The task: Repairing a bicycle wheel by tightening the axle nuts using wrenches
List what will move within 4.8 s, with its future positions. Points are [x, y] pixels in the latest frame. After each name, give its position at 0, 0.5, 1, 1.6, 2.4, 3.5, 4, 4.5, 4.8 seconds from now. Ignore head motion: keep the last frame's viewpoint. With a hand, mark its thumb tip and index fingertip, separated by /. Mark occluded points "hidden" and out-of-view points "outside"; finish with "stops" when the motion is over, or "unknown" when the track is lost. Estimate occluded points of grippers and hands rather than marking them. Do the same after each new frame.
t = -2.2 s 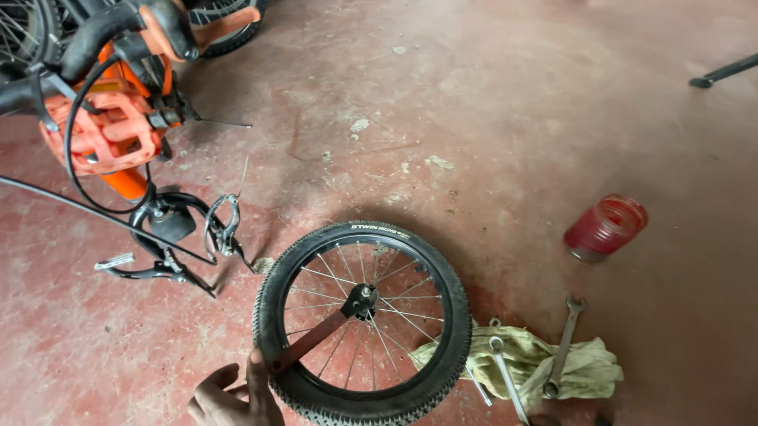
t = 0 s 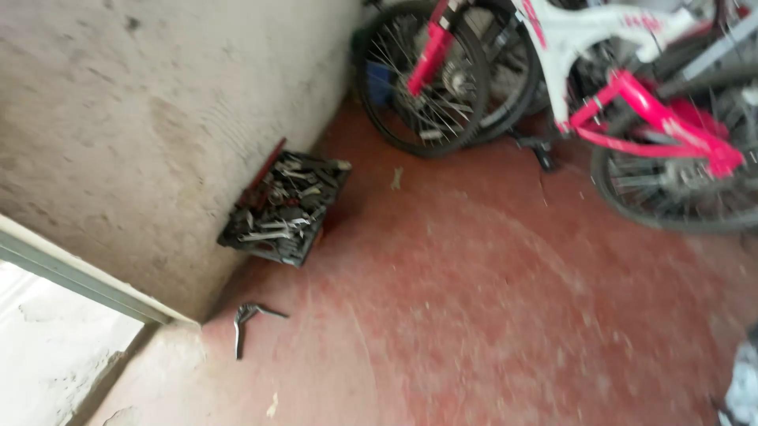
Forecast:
silver offset ring spanner: hidden hidden [359, 316] [324, 296] [415, 265] hidden outside outside hidden
silver combination wrench: hidden hidden [320, 278] [310, 271] [423, 267] outside outside outside outside

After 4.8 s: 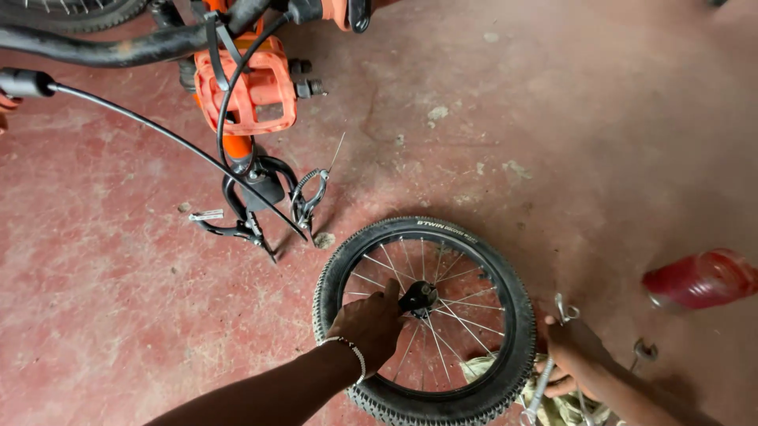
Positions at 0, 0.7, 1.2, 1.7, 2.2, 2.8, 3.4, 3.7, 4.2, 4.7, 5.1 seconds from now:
small black bicycle wheel: [424, 317] [415, 342] [427, 349] [423, 346] [427, 353] [430, 349] [415, 297] [439, 297] [442, 297] [440, 306] [435, 302]
red-handled black cone wrench: [393, 310] [398, 342] [404, 348] [397, 341] [400, 367] [382, 330] [439, 278] hidden hidden hidden hidden
silver offset ring spanner: [572, 361] [544, 353] stops
silver combination wrench: [544, 379] [462, 357] [417, 377] [450, 365] [455, 349] [465, 350] [478, 334] [487, 318] [485, 297] [476, 302] [463, 303]
left hand: [401, 320]/[395, 299] [398, 333]/[408, 321] [414, 335]/[421, 339] [399, 350]/[419, 311] [410, 355]/[400, 323] [367, 315]/[339, 300] [427, 255]/[372, 228] [444, 221]/[398, 181] [463, 227]/[419, 190] [448, 234]/[398, 202] [443, 227]/[392, 193]
right hand: [556, 318]/[553, 333] [456, 325]/[450, 344] [414, 353]/[399, 360] [440, 335]/[432, 346] [455, 343]/[455, 358] [459, 332]/[456, 368] [475, 348]/[468, 342] [492, 335]/[477, 316] [486, 314]/[491, 322] [464, 310]/[458, 324] [455, 311]/[441, 304]

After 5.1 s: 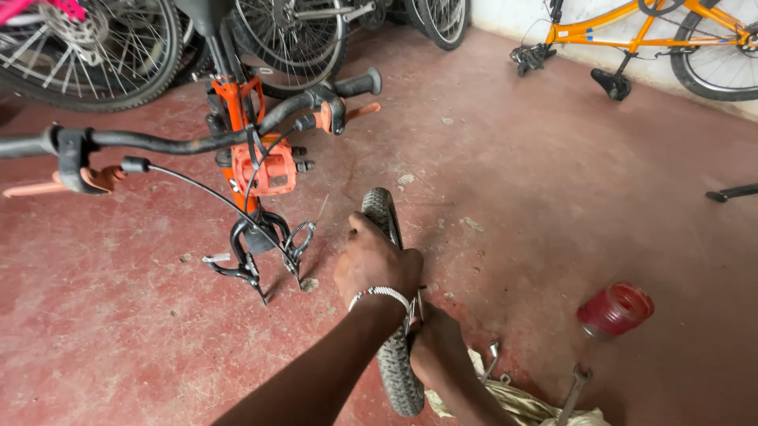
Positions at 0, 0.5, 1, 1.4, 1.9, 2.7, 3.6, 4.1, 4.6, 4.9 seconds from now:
small black bicycle wheel: [393, 302] [394, 298] [406, 287] [407, 296] [404, 302] [383, 301] [443, 261] [411, 278] [402, 274] [395, 271]
silver combination wrench: [420, 314] [417, 311] [433, 303] [436, 313] [431, 311] [411, 318] [461, 333] [433, 306] [425, 298] [423, 294]
left hand: [398, 254]/[364, 233] [386, 231]/[359, 188] [436, 265]/[415, 224] [418, 250]/[414, 235] [410, 252]/[410, 195] [378, 260]/[363, 215] [457, 219]/[457, 193] [415, 228]/[410, 197] [402, 218]/[390, 176] [400, 243]/[374, 192]
right hand: [416, 321]/[406, 318] [413, 304]/[409, 314] [433, 312]/[419, 320] [432, 312]/[417, 329] [411, 317]/[407, 332] [404, 325]/[392, 312] [467, 330]/[449, 329] [428, 319]/[432, 298] [424, 312]/[417, 310] [419, 311]/[424, 285]

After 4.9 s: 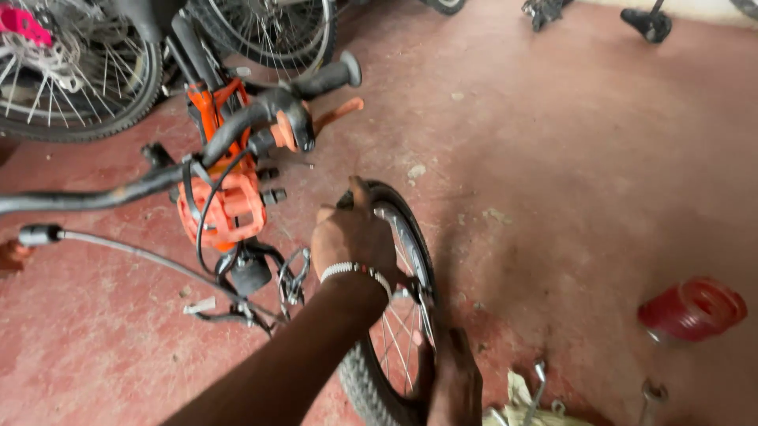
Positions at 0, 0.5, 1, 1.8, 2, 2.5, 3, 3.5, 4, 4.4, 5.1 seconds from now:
small black bicycle wheel: [388, 305] [385, 292] [412, 291] [399, 326] [403, 335] [399, 328] [388, 338] [370, 354] [379, 417] outside [393, 423]
red-handled black cone wrench: [400, 282] hidden hidden hidden hidden hidden [408, 324] [378, 341] outside outside [358, 423]
silver combination wrench: [428, 325] [424, 313] [461, 306] [469, 352] [442, 392] [440, 365] [481, 315] [440, 380] outside outside [579, 396]
left hand: [393, 270]/[356, 210] [378, 239]/[349, 168] [425, 213]/[422, 156] [405, 253]/[402, 191] [408, 253]/[395, 187] [394, 259]/[384, 199] [383, 285]/[363, 213] [368, 335]/[328, 319] outside outside outside
right hand: [424, 347]/[428, 314] [416, 324]/[417, 339] [452, 316]/[454, 310] [473, 369]/[472, 370] [439, 406]/[423, 380] [437, 372]/[430, 354] [484, 324]/[481, 334] [436, 335]/[419, 357] [417, 379]/[414, 373] [476, 314]/[473, 328] [526, 305]/[446, 343]

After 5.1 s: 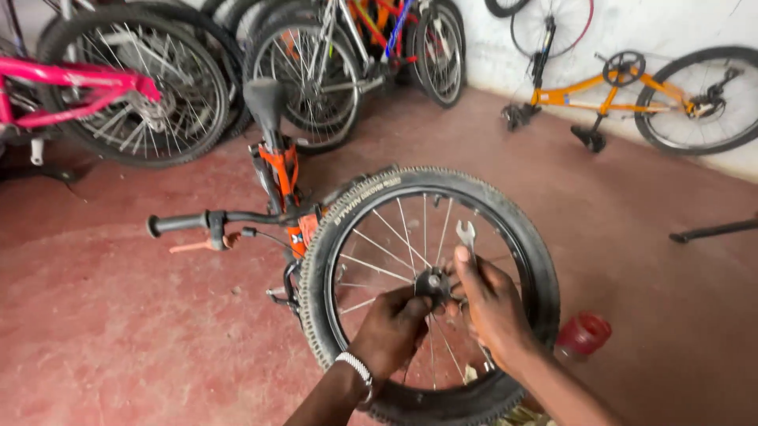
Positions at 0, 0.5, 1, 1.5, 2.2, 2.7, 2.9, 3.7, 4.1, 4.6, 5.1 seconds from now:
small black bicycle wheel: [429, 296] [427, 314] [417, 337] [433, 349] [414, 340] [419, 342] [421, 339] [423, 336] [422, 344] [432, 340] [431, 347]
red-handled black cone wrench: [417, 298] [422, 291] [416, 310] [432, 329] [414, 311] [425, 319] [427, 315] [421, 306] [427, 329] [425, 309] [416, 308]
silver combination wrench: [477, 284] [477, 277] [469, 356] [489, 302] [450, 365] [490, 289] [510, 283] [479, 348] [478, 292] [472, 307] [459, 305]
left hand: [423, 308]/[439, 311] [422, 293]/[435, 310] [421, 315]/[434, 334] [431, 334]/[434, 355] [419, 318]/[428, 339] [423, 326]/[428, 351] [428, 322]/[432, 345] [425, 314]/[436, 338] [425, 332]/[426, 357] [432, 312]/[437, 336] [407, 326]/[396, 321]
right hand: [465, 257]/[444, 278] [475, 275]/[472, 281] [455, 321]/[451, 327] [475, 302]/[475, 300] [442, 330]/[437, 345] [480, 287]/[485, 298] [478, 277]/[504, 308] [455, 314]/[459, 344] [467, 289]/[473, 297] [446, 298]/[461, 326] [443, 304]/[446, 323]

